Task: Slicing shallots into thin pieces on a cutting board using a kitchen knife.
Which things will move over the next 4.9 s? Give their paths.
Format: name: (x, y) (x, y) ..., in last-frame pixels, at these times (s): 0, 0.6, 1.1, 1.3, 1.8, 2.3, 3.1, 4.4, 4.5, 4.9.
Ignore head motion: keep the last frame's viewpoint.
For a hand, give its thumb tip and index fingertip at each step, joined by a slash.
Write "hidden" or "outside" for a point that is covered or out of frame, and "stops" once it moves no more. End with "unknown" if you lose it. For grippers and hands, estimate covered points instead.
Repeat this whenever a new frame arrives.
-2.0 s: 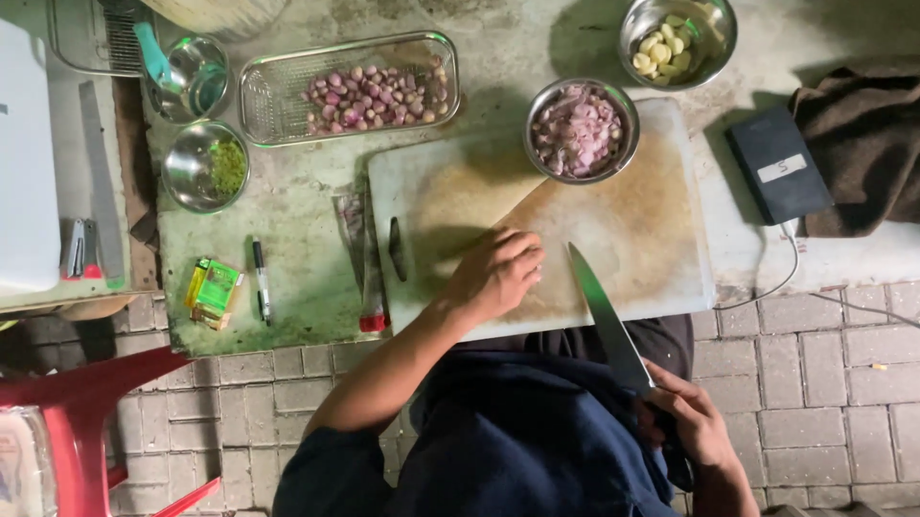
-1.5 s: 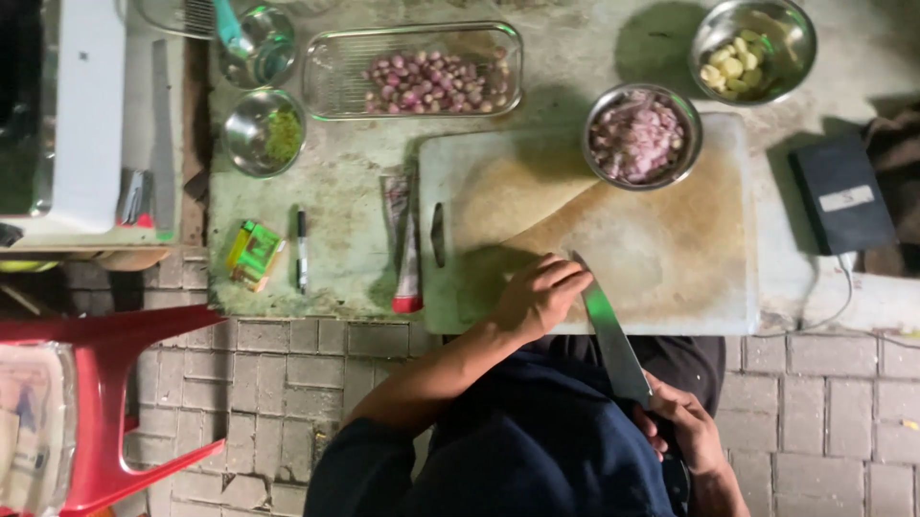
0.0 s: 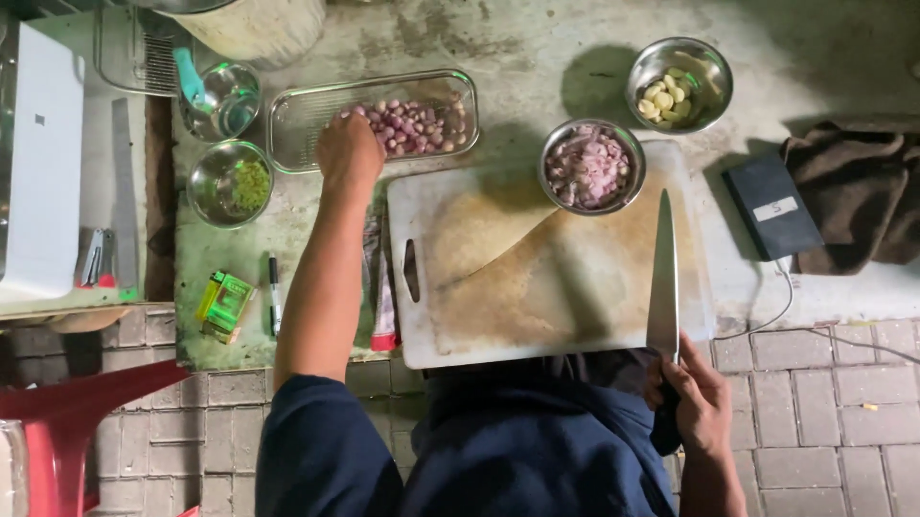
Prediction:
kitchen knife with black handle: (663, 309) (628, 326) (601, 337) (603, 332) (591, 357) (580, 367) (597, 401) (600, 399) (610, 396) (594, 378)
small peeled purple shallot: hidden (535, 273) (575, 299) (577, 295) (578, 288) (575, 283) (579, 290) stops
left hand: (379, 142)/(362, 119) (541, 278)/(546, 269) (578, 313)/(580, 314) (581, 311)/(579, 303) (579, 292)/(581, 294) stops
right hand: (669, 366)/(673, 325) (633, 384)/(636, 341) (619, 399)/(618, 355) (626, 400)/(627, 346) (615, 429)/(613, 380) (615, 449)/(610, 389) (641, 488)/(626, 426) (650, 492)/(628, 428) (659, 488)/(639, 425) (637, 462)/(620, 403)

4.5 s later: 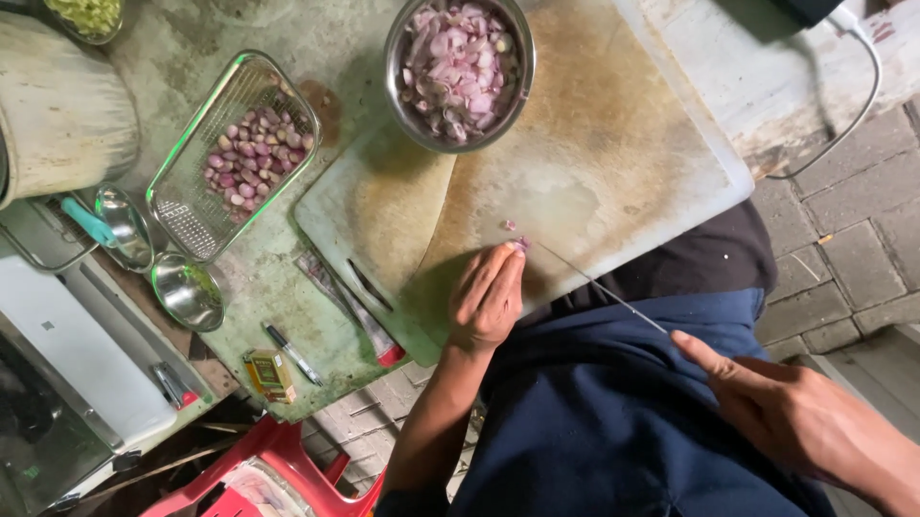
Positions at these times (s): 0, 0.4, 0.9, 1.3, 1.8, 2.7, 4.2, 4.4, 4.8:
kitchen knife with black handle: (637, 313) (605, 307) (530, 253) (627, 311) (603, 303) (639, 314) (599, 300) (593, 302) (519, 259)
left hand: (523, 251)/(520, 253) (519, 249)/(519, 251) (505, 260)/(516, 254) (519, 255)/(517, 253) (517, 253)/(519, 253) (517, 257)/(516, 258) (515, 259)/(514, 261) stops
right hand: (727, 400)/(680, 337) (686, 385)/(644, 327) (603, 314)/(558, 264) (720, 386)/(671, 329) (684, 375)/(639, 322) (724, 392)/(682, 335) (672, 370)/(631, 314) (671, 372)/(626, 318) (599, 322)/(554, 271)

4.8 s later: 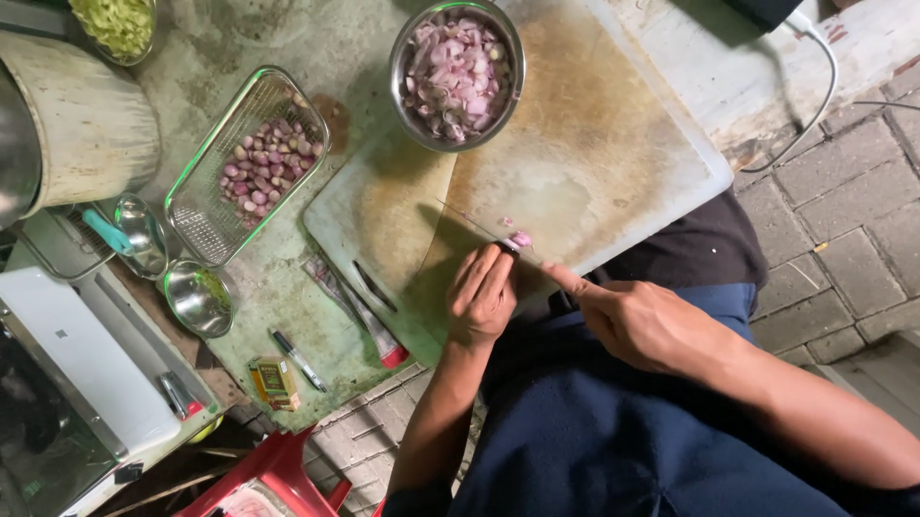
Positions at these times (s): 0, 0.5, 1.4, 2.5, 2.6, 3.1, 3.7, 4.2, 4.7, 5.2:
kitchen knife with black handle: (517, 253) (617, 288) (598, 289) (589, 297) (590, 297) (587, 297) (584, 299) (573, 296) stops
small peeled purple shallot: (512, 244) (511, 244) (510, 239) (498, 255) stops
right hand: (595, 311)/(551, 264) (695, 366)/(656, 306) (672, 353)/(631, 297) (665, 374)/(623, 318) (669, 369)/(625, 316) (663, 361)/(623, 307) (660, 362)/(618, 312) (641, 369)/(604, 314) (645, 366)/(607, 309) (647, 355)/(605, 307)

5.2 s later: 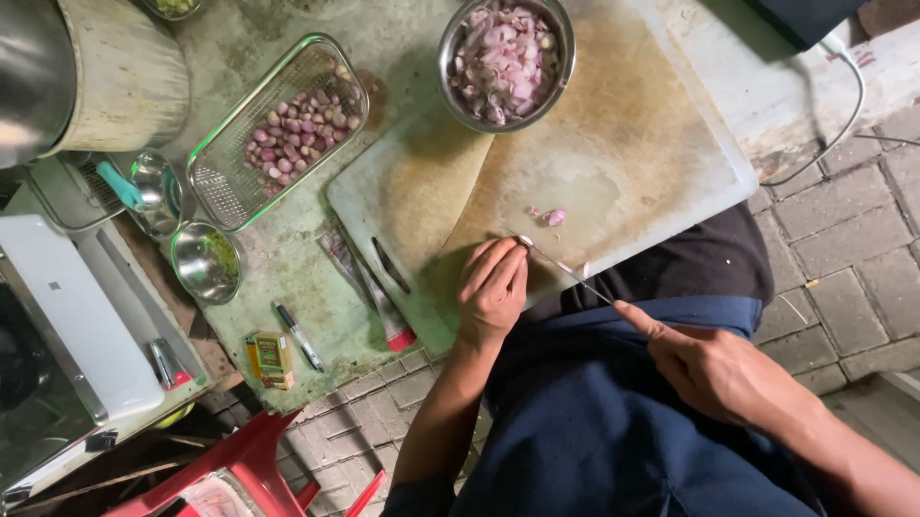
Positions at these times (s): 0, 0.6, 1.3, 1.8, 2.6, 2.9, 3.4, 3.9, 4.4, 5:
kitchen knife with black handle: (586, 286) (583, 283) (580, 285) (588, 285) (575, 280) (556, 263) (578, 285) (540, 265) (618, 280) (610, 267)
small peeled purple shallot: (523, 241) (522, 242) (523, 243) (526, 242) (523, 239) (521, 241) (521, 242) (524, 242) (538, 232) (539, 229)
left hand: (521, 246)/(524, 247) (523, 245)/(526, 246) (519, 246)/(523, 246) (522, 245)/(526, 247) (521, 245)/(525, 248) (524, 252)/(525, 252) (518, 251)/(520, 251) (519, 256)/(519, 261) (521, 244)/(517, 235) (553, 263)/(543, 238)
right hand: (658, 353)/(619, 304) (650, 354)/(659, 369) (646, 351)/(633, 359) (659, 350)/(622, 294) (644, 344)/(608, 289) (624, 322)/(583, 274) (646, 353)/(610, 296) (607, 321)/(570, 274) (671, 340)/(636, 302) (669, 332)/(626, 289)

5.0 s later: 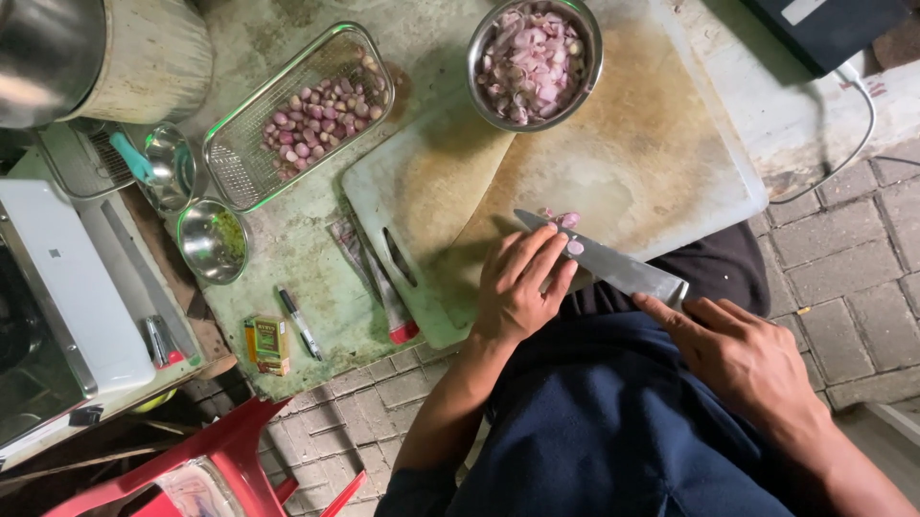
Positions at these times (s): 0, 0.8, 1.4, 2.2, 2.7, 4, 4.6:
kitchen knife with black handle: (625, 271) (709, 297) (630, 288) (605, 279) (598, 273) (669, 236) (723, 181)
small peeled purple shallot: (562, 227) (552, 225) (558, 243) (556, 248) (554, 242) (515, 56) hidden
left hand: (574, 260)/(565, 236) (547, 245)/(530, 208) (570, 274)/(549, 220) (573, 260)/(555, 229) (566, 255)/(550, 219) (521, 76)/(530, 54) (490, 102)/(499, 96)
right hand: (679, 339)/(640, 294) (760, 356)/(747, 314) (669, 330)/(640, 298) (648, 322)/(624, 287) (638, 316)/(610, 283) (699, 301)/(675, 249) (738, 258)/(726, 202)

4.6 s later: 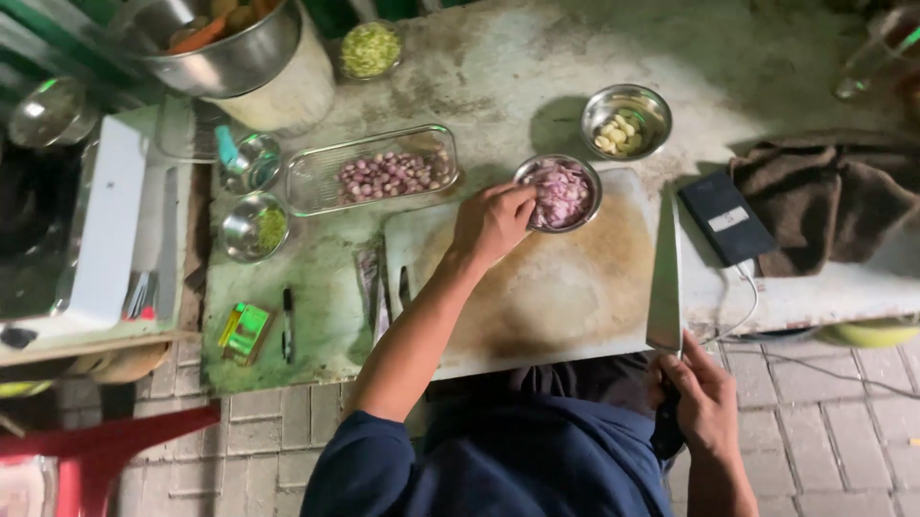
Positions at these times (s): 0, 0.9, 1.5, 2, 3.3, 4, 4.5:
kitchen knife with black handle: (666, 302) (645, 235) (645, 244) (593, 349) (572, 374) (583, 383) (562, 346)
small peeled pink shallot: hidden hidden (496, 278) (540, 309) (545, 304) stops
left hand: (527, 201)/(534, 200) (392, 173)/(394, 171) (501, 279)/(504, 270) (546, 312)/(544, 315) (544, 306)/(547, 305) stops
right hand: (668, 357)/(665, 319) (643, 285)/(636, 261) (640, 287)/(645, 251) (632, 413)/(621, 368) (598, 455)/(591, 395) (609, 468)/(604, 411) (591, 423)/(583, 367)

